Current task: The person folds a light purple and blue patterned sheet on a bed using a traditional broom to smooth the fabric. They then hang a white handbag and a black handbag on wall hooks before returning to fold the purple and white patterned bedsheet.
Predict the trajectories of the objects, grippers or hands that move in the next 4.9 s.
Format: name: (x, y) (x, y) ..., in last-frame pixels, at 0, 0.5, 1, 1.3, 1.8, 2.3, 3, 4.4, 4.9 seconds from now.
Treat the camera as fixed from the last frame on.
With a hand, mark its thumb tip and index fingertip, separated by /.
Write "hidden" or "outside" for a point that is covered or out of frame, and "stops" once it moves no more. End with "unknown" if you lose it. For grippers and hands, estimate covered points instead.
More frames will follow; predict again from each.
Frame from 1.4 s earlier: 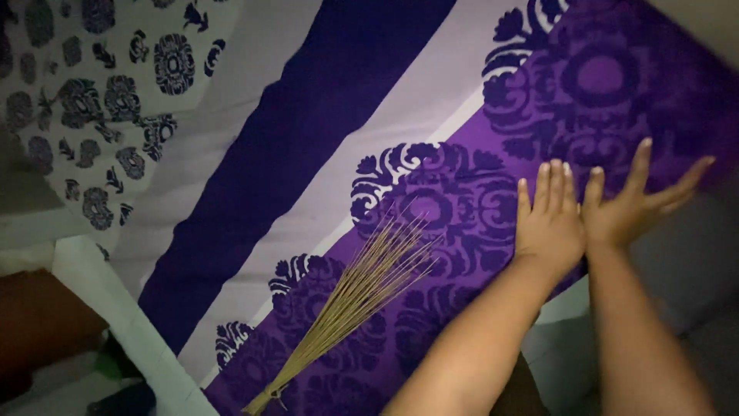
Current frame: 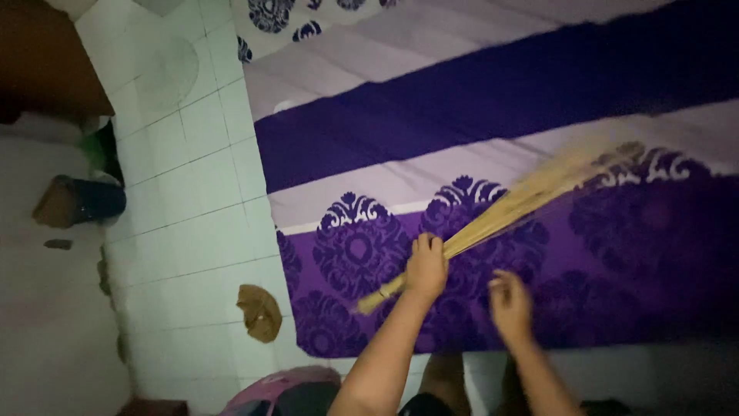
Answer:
straw stick broom: (491, 222) (506, 143) (692, 116) (610, 101) (644, 27) outside outside outside (495, 134)
purple and white patterned bedsheet: (485, 127) (485, 127) (524, 98) (514, 87) (521, 43) (463, 117) stops
left hand: (446, 260)/(439, 246) (494, 194)/(496, 194) (553, 183)/(555, 171) (558, 187)/(565, 177) (573, 153)/(565, 154) (624, 47)/(569, 29) (650, 29)/(584, 29) (610, 155)/(582, 123) (453, 252)/(443, 233)
right hand: (497, 284)/(495, 273) (532, 256)/(545, 253) (708, 210)/(721, 211) (685, 204)/(695, 183) (663, 132)/(677, 121) (703, 14)/(715, 28) outside outside (567, 235)/(573, 228)

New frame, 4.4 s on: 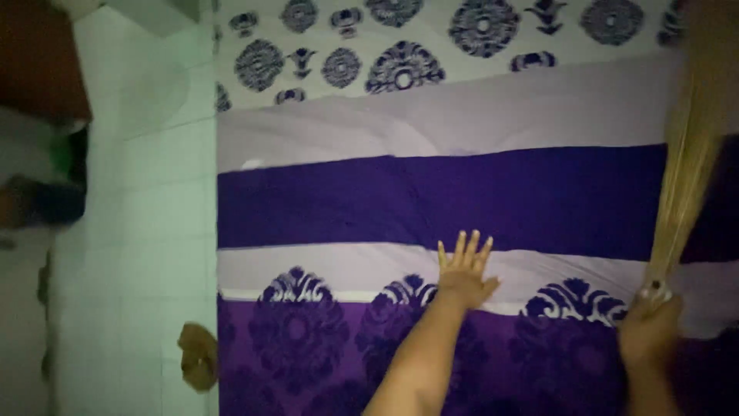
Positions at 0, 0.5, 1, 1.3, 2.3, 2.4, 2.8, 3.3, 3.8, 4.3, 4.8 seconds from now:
straw stick broom: (687, 179) (373, 251) (328, 242) (257, 271) (420, 153) (337, 169) (395, 116) (367, 113) (488, 26) outside (415, 53)
purple and white patterned bedsheet: (473, 162) (473, 162) (347, 210) (373, 198) (382, 190) (381, 184) (388, 183) (459, 193) stops
left hand: (499, 275)/(489, 237) (348, 325)/(345, 305) (340, 305)/(343, 323) (341, 273)/(348, 280) (373, 290)/(379, 284) (377, 287)/(379, 282) (385, 280)/(375, 284) (406, 189)/(389, 171) (417, 196)/(400, 172) stops
right hand: (646, 291)/(660, 300) (474, 325)/(484, 320) (435, 295)/(444, 292) (411, 307)/(423, 302) (478, 204)/(485, 204) (429, 243)/(439, 238) (477, 219)/(488, 211) (458, 201)/(473, 194) (518, 143)/(532, 129) (480, 77)/(488, 70) (469, 157)/(478, 149)

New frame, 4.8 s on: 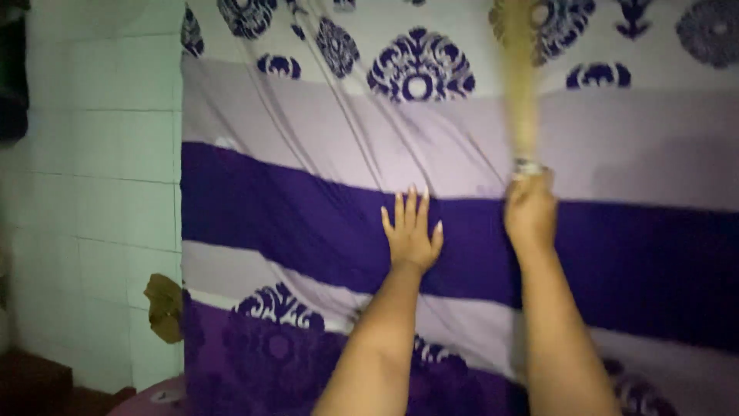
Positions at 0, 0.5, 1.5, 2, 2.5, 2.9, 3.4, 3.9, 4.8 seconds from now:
straw stick broom: (520, 81) outside outside outside outside outside stops
purple and white patterned bedsheet: (473, 179) (473, 179) (361, 307) (331, 318) (366, 309) (335, 260) (363, 266) (332, 264) (312, 235)
left hand: (439, 227)/(427, 195) (416, 328)/(403, 287) outside outside outside (251, 411)/(256, 397) (225, 331)/(230, 318) (211, 335)/(210, 332) (225, 327)/(229, 327)
right hand: (517, 187)/(530, 178) (516, 375)/(524, 369) outside outside outside (357, 393)/(365, 381) (250, 382)/(264, 363) (219, 371)/(239, 366) (237, 411)/(237, 405)

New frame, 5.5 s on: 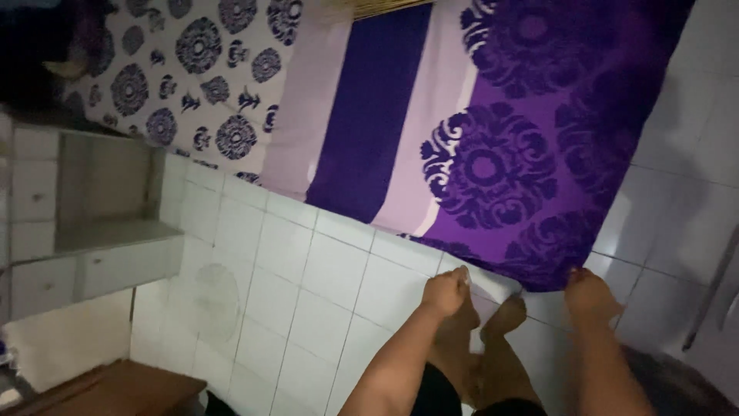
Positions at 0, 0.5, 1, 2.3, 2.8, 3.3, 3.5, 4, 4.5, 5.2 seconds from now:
purple and white patterned bedsheet: (375, 116) (374, 84) (374, 84) (380, 64) (374, 76) (364, 61) (363, 71) (375, 57) (366, 57) (355, 71)
left hand: (461, 284)/(461, 270) (380, 218)/(378, 194) (350, 185)/(347, 158) (390, 251)/(395, 251) (403, 252)/(408, 248) (411, 239)/(413, 222) (423, 237)/(421, 220) (409, 254)/(412, 233) (469, 261)/(478, 241) (341, 215)/(338, 204)
right hand: (576, 272)/(573, 278) (415, 216)/(437, 198) (408, 195)/(434, 176) (413, 228)/(411, 225) (430, 241)/(430, 242) (423, 227)/(436, 226) (409, 224)/(428, 225) (476, 258)/(491, 254) (506, 246)/(518, 238) (358, 226)/(357, 215)

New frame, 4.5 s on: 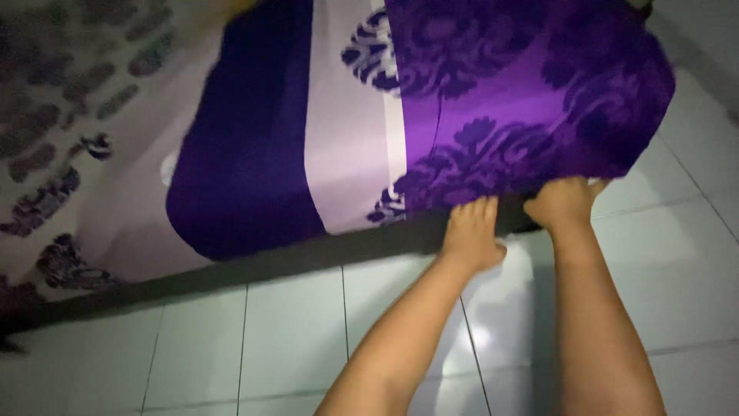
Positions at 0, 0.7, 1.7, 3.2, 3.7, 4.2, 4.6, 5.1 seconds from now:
purple and white patterned bedsheet: (266, 133) (258, 161) (237, 164) (216, 126) (216, 167) (219, 171) (198, 153) (160, 177)
left hand: (504, 247)/(495, 203) (264, 287)/(251, 257) (196, 298)/(185, 274) (108, 110)/(106, 87) (133, 99)/(137, 71) (121, 115)/(120, 89) (77, 149)/(94, 125) outside
right hand: (538, 206)/(543, 190) (297, 276)/(287, 248) (276, 267)/(309, 257) (151, 110)/(166, 84) (160, 103)/(165, 71) (144, 95)/(151, 70) (133, 142)/(160, 116) (19, 212)/(34, 189)

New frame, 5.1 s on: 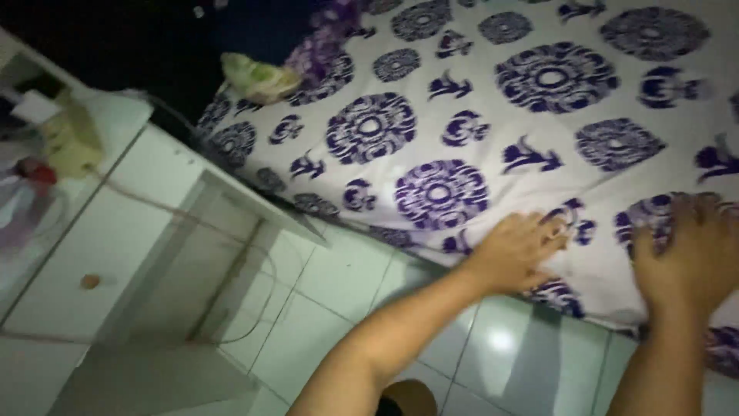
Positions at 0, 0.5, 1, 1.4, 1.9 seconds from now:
purple and white patterned bedsheet: (520, 139) (488, 149) (472, 165) (470, 161) (443, 185)
left hand: (556, 276)/(568, 235) (438, 233)/(456, 223) (438, 287)/(441, 260) (467, 261)/(443, 259) (414, 264)/(415, 246)
right hand: (637, 229)/(670, 208) (516, 267)/(525, 276) (471, 292)/(481, 273) (460, 256)/(477, 253) (463, 287)/(482, 283)

